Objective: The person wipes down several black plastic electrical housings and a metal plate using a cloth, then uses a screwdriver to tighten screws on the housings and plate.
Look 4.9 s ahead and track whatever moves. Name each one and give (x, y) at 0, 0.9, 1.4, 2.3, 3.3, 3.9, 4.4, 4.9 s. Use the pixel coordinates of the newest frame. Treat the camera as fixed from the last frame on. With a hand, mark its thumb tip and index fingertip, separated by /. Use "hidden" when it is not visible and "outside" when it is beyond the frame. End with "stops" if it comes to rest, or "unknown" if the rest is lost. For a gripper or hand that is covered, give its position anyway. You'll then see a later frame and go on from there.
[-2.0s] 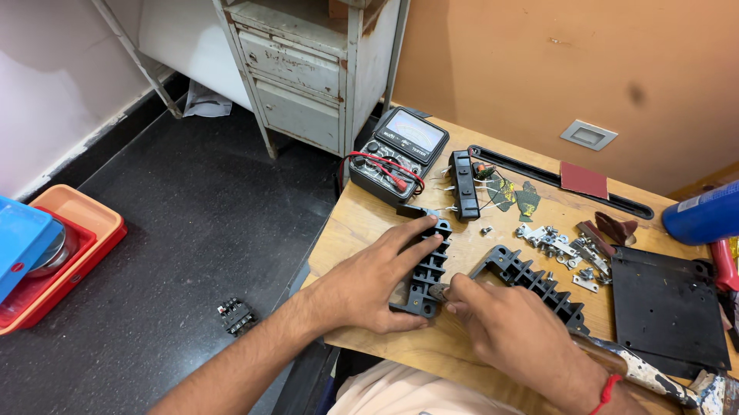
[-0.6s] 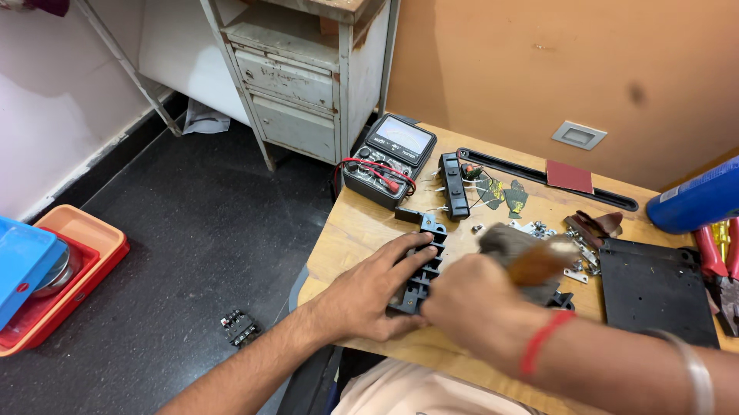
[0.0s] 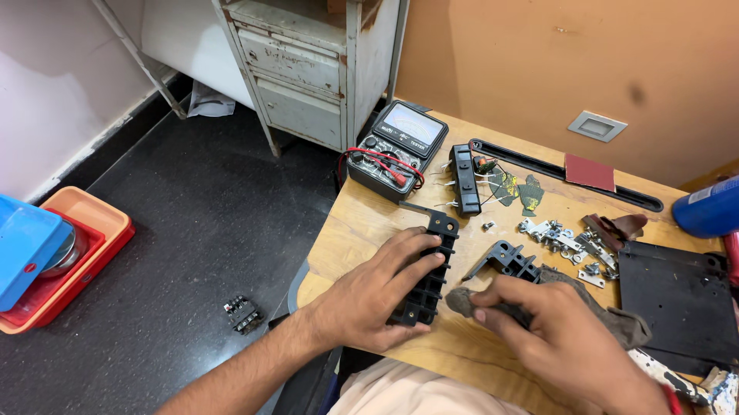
black ribbed plastic housing: (430, 272) (424, 272) (424, 274) (423, 270) (431, 280) (443, 280) (436, 291) (428, 294)
grey-brown cloth: (566, 297) (561, 292) (543, 280) (544, 259) (545, 304) (596, 334) (594, 338) (588, 345)
amber-handled screwdriver: hidden hidden (581, 317) (574, 288) hidden hidden hidden hidden
left hand: (424, 333)/(440, 257) (422, 334)/(437, 256) (419, 338)/(436, 260) (420, 339)/(439, 262) (436, 339)/(429, 250) (445, 276)/(420, 273) (427, 287)/(413, 284) (423, 297)/(412, 287)
right hand: (484, 314)/(482, 306) (455, 294)/(455, 289) (471, 323)/(452, 297) (454, 304)/(445, 292) (554, 313)/(548, 301) (486, 311)/(489, 309) (466, 312)/(464, 296) (460, 313)/(456, 303)

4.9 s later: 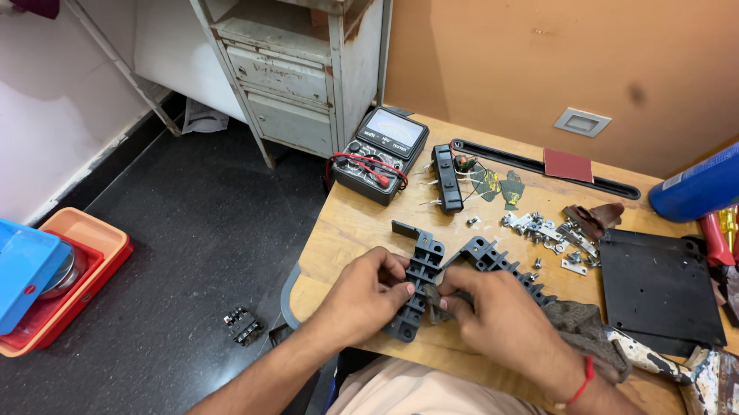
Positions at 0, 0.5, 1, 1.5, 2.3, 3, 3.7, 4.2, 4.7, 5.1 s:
black ribbed plastic housing: (417, 286) (421, 278) (449, 278) (458, 281) (455, 288) (450, 283) (458, 282) (472, 291) (468, 279) (469, 287)
grey-brown cloth: (572, 325) (580, 307) (484, 292) (490, 289) (515, 295) (513, 287) (514, 230) (530, 281) (525, 275) (529, 280)
amber-handled screwdriver: hidden hidden hidden hidden (674, 319) (696, 298) outside (735, 323) (723, 316) (730, 302)
left hand: (412, 289)/(402, 280) (413, 272)/(414, 243) (451, 260)/(460, 232) (475, 266)/(455, 235) (484, 309)/(465, 252) (478, 297)/(469, 246) (468, 265)/(468, 238) (457, 236)/(507, 258) (498, 277)/(479, 229) (511, 298)/(487, 241)
right hand: (448, 302)/(444, 293) (458, 300)/(456, 289) (490, 283)/(488, 279) (499, 287)/(506, 271) (510, 306)/(519, 268) (510, 293)/(564, 298) (540, 248)/(571, 253) (561, 284)/(572, 294) (534, 293)/(549, 280) (538, 306)/(567, 295)

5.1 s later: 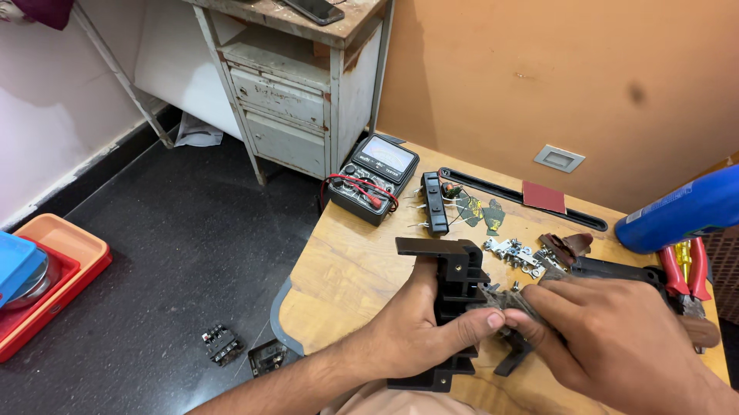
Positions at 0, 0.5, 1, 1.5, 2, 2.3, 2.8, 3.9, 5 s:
grey-brown cloth: (510, 303) (501, 309) (490, 305) (478, 313) (486, 323) (484, 320) (485, 306) (500, 320) (581, 233)
amber-handled screwdriver: (684, 330) (670, 352) (666, 357) (654, 359) (660, 356) (664, 355) (667, 375) (657, 344) (656, 289)
left hand: (494, 317)/(473, 265) (487, 352)/(473, 251) (478, 339)/(462, 273) (479, 364)/(459, 270) (486, 373)/(466, 263) (482, 357)/(458, 275) (470, 335)/(456, 279) (467, 351)/(446, 273) (483, 347)/(465, 263)
right hand: (518, 328)/(544, 318) (502, 325)/(495, 287) (481, 311)/(509, 320) (495, 336)/(505, 315) (498, 328)/(516, 335) (496, 327)/(521, 337) (489, 325)/(518, 334) (483, 334)/(519, 328) (513, 279)/(533, 285)

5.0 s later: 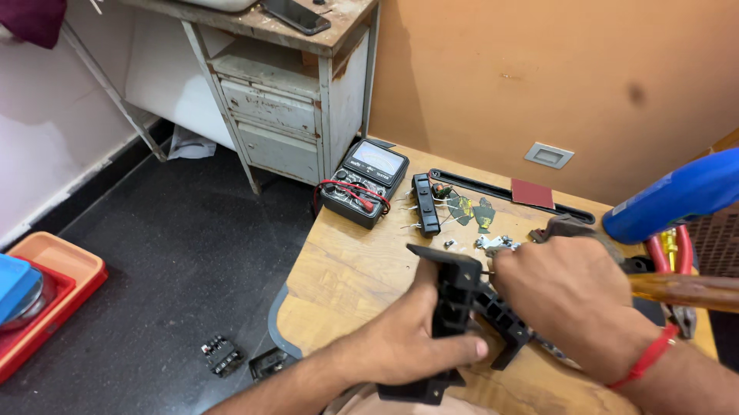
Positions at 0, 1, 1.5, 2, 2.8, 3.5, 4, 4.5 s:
black ribbed plastic housing: (450, 317) (455, 301) (448, 301) (442, 321) (402, 277) (418, 278) (428, 269) (434, 252)
grey-brown cloth: (568, 233) (519, 301) (507, 284) (510, 288) (475, 288) (482, 294) (487, 299) (481, 294)
amber-handled screwdriver: (641, 286) hidden hidden hidden hidden (525, 279) (524, 273) (503, 290)
left hand: (474, 347)/(456, 264) (489, 334)/(467, 243) (470, 332)/(452, 242) (470, 301)/(465, 285) (410, 241)/(415, 242) (445, 255)/(431, 224) (459, 261)/(432, 231) (456, 253)/(437, 224)
right hand: (504, 279)/(524, 284) (490, 292)/(502, 280) (491, 293)/(502, 270) (485, 301)/(487, 277) (598, 336)/(573, 363) (543, 326)/(534, 280) (567, 324)/(533, 272) (531, 345)/(510, 287)

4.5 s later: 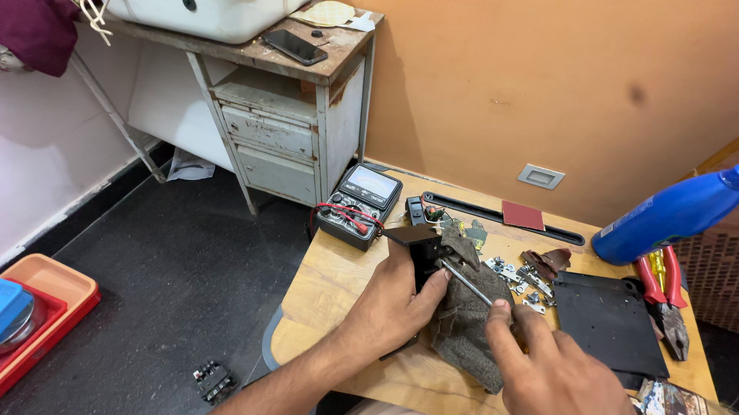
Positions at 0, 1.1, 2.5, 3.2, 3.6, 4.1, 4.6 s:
black ribbed plastic housing: (424, 271) (431, 283) (408, 303) (414, 290) (423, 267) (432, 260) (429, 260)
grey-brown cloth: (471, 311) (484, 318) (482, 322) (537, 283) (505, 315) (488, 250) (474, 245)
amber-handled screwdriver: (494, 307) (530, 303) (552, 265) (607, 278) (574, 291) (487, 261) (478, 274)
left hand: (444, 272)/(426, 244) (458, 289)/(445, 257) (400, 261)/(422, 275) (384, 230)/(424, 252) (392, 236)/(412, 225) (440, 294)/(438, 220) (409, 250)/(445, 219)
right hand: (523, 362)/(501, 304) (562, 330)/(535, 301) (519, 272)/(543, 263) (567, 277)/(569, 273) (526, 302)/(523, 261) (465, 278)/(462, 217) (480, 270)/(458, 235)

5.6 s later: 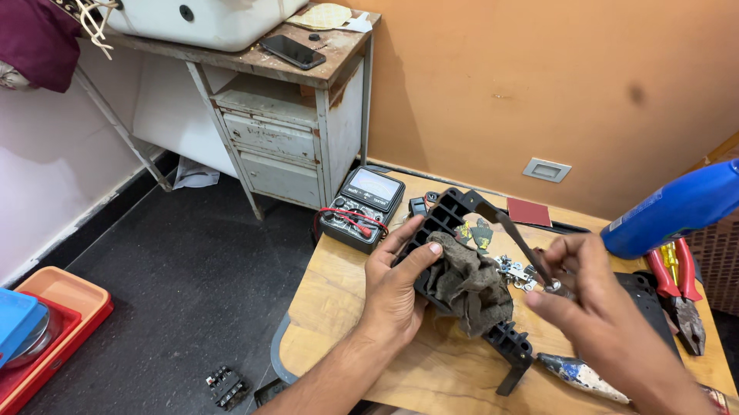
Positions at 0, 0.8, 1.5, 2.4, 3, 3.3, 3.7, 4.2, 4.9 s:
black ribbed plastic housing: (430, 236) (430, 236) (430, 228) (424, 230) (422, 220) (429, 213) (437, 236) (403, 214) (440, 240)
grey-brown cloth: (468, 282) (470, 287) (459, 280) (449, 284) (447, 287) (452, 279) (447, 294) (451, 279) (455, 280)
amber-handled screwdriver: (546, 280) (511, 294) (485, 283) (474, 287) (487, 276) (478, 292) (493, 295) (547, 316) (480, 271)
left hand: (434, 248)/(428, 218) (441, 253)/(428, 214) (415, 230)/(427, 206) (414, 240)/(419, 207) (425, 235)/(417, 200) (433, 240)/(421, 201) (427, 253)/(431, 224) (390, 220)/(396, 197) (426, 252)/(425, 222)
right hand: (526, 294)/(545, 262) (567, 356)/(512, 290) (525, 336)/(480, 275) (511, 349)/(473, 282) (529, 324)/(477, 254) (497, 341)/(466, 274) (530, 353)/(479, 289) (515, 318)/(523, 277) (445, 272)/(458, 272)

